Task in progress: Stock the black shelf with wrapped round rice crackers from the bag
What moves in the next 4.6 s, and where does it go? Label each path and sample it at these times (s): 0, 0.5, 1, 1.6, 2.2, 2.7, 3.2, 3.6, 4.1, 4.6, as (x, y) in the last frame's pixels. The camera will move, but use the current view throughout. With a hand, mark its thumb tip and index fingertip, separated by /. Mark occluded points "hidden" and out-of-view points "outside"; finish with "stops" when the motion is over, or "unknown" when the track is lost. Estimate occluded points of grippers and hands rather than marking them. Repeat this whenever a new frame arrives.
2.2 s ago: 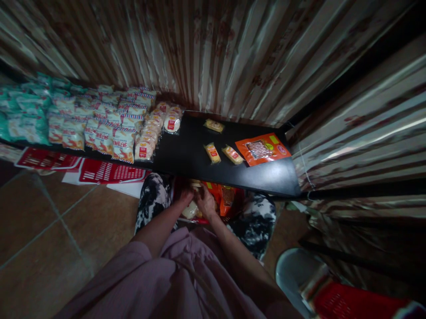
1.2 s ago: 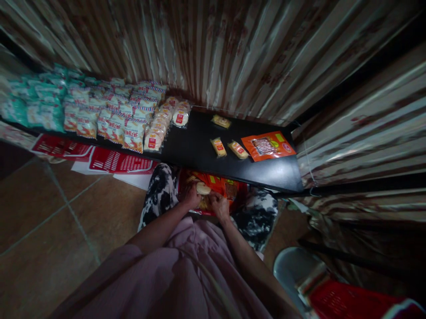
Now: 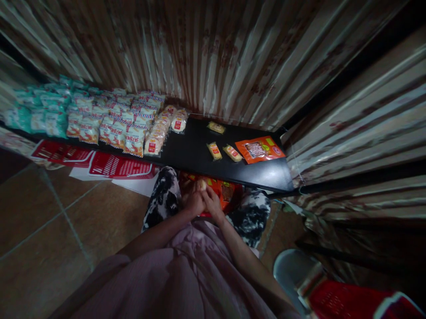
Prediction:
wrapped round rice cracker: (201, 185) (210, 188) (211, 188) (207, 188) (203, 184) (204, 187) (203, 190) (203, 190) (205, 187) (205, 180)
left hand: (205, 195)/(204, 182) (210, 199)/(209, 186) (203, 198)/(208, 188) (206, 197)/(205, 185) (200, 191)/(202, 190) unknown
right hand: (202, 189)/(201, 185) (217, 188)/(212, 189) (219, 189)/(215, 189) (213, 186)/(210, 189) (208, 191)/(207, 189) (209, 193)/(212, 189) (209, 194)/(213, 180) (205, 193)/(208, 186) (209, 188)/(209, 188) (209, 181)/(205, 180)

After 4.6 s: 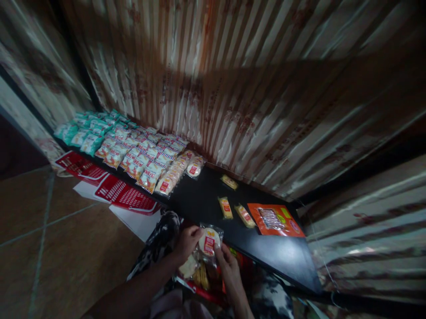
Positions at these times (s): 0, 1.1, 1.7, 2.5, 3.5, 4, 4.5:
wrapped round rice cracker: (210, 242) (196, 199) (193, 191) (194, 177) (193, 171) stops
left hand: (203, 229)/(204, 236) (187, 200)/(189, 194) (187, 194)/(190, 189) (189, 184)/(192, 179) (194, 181)/(195, 178) stops
right hand: (215, 246)/(209, 242) (199, 206)/(199, 211) (196, 196)/(195, 201) (197, 184)/(197, 182) (196, 179)/(196, 176) stops

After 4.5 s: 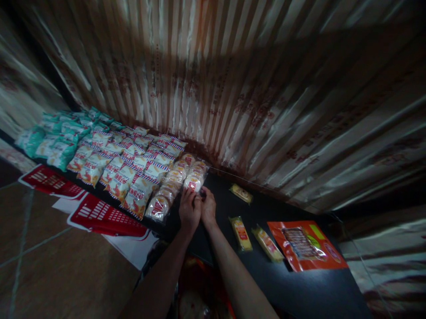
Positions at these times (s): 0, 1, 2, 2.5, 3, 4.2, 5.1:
wrapped round rice cracker: (192, 305) (192, 305) (192, 305) (192, 305) (192, 305) (196, 311) (211, 297)
left hand: (196, 199)/(198, 194) (193, 198)/(195, 195) (193, 214)/(199, 205) (197, 257)/(205, 250) (197, 284)/(205, 282) (198, 286)/(200, 288) (199, 287)/(202, 281)
right hand: (199, 195)/(202, 188) (199, 197)/(199, 189) (203, 213)/(197, 208) (207, 252)/(199, 244) (208, 286)/(201, 278) (202, 304)/(201, 305) (222, 303)/(220, 301)

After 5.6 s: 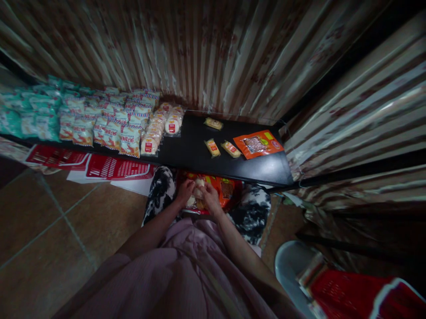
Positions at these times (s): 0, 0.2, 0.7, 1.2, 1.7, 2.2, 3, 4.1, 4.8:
wrapped round rice cracker: (199, 187) (196, 186) (192, 190) (195, 189) (199, 188) (201, 188) (202, 185) (193, 166) (182, 153)
left hand: (194, 183)/(196, 184) (193, 179)/(197, 184) (194, 182)/(194, 182) (194, 180)/(193, 181) (193, 178)/(194, 180) (196, 183)/(196, 181) (198, 179)/(199, 180) (189, 166)/(188, 158) (176, 152)/(175, 146)
right hand: (199, 185)/(200, 183) (196, 188)/(197, 185) (196, 193)/(193, 189) (203, 189)/(203, 187) (206, 189)/(207, 187) (209, 189)/(209, 186) (207, 187)/(208, 183) (196, 169)/(196, 169) (185, 156)/(188, 162)

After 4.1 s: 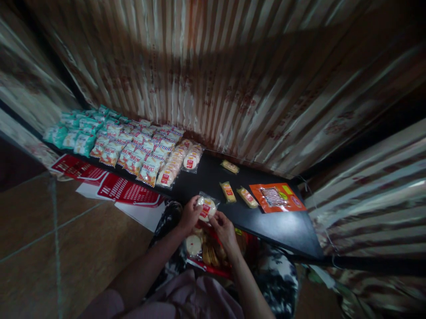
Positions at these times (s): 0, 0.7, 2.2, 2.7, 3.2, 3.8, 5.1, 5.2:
wrapped round rice cracker: (206, 208) (195, 191) (190, 170) (189, 169) stops
left hand: (201, 207)/(201, 198) (190, 189)/(190, 183) (188, 176)/(189, 173) stops
right hand: (210, 215)/(209, 213) (199, 196)/(201, 202) (194, 173)/(194, 178) (194, 173)/(193, 175) (193, 172)/(194, 174) (192, 172)/(195, 169) stops

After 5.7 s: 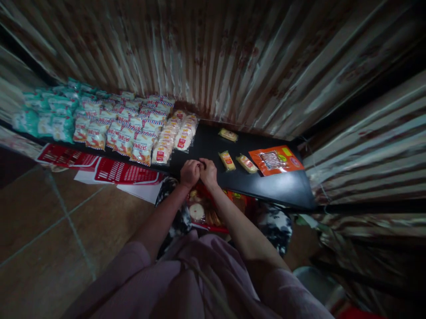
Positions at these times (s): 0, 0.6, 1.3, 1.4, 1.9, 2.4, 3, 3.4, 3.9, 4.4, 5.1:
wrapped round rice cracker: (196, 211) (196, 211) (203, 213) (203, 214) (203, 213) (203, 213) (203, 213) (205, 211) (207, 208) (210, 209) (212, 208)
left hand: (196, 167)/(201, 166) (202, 190)/(204, 190) (200, 212)/(199, 208) (201, 220)/(199, 213) unknown
right hand: (202, 165)/(198, 160) (207, 188)/(199, 185) (204, 212)/(201, 208) (205, 215)/(203, 210) (203, 214)/(202, 210) (202, 212)/(203, 206) (209, 215)/(210, 206) (211, 215)/(212, 208) (212, 214)/(209, 211) (214, 213)/(213, 211) (216, 212)/(214, 210)

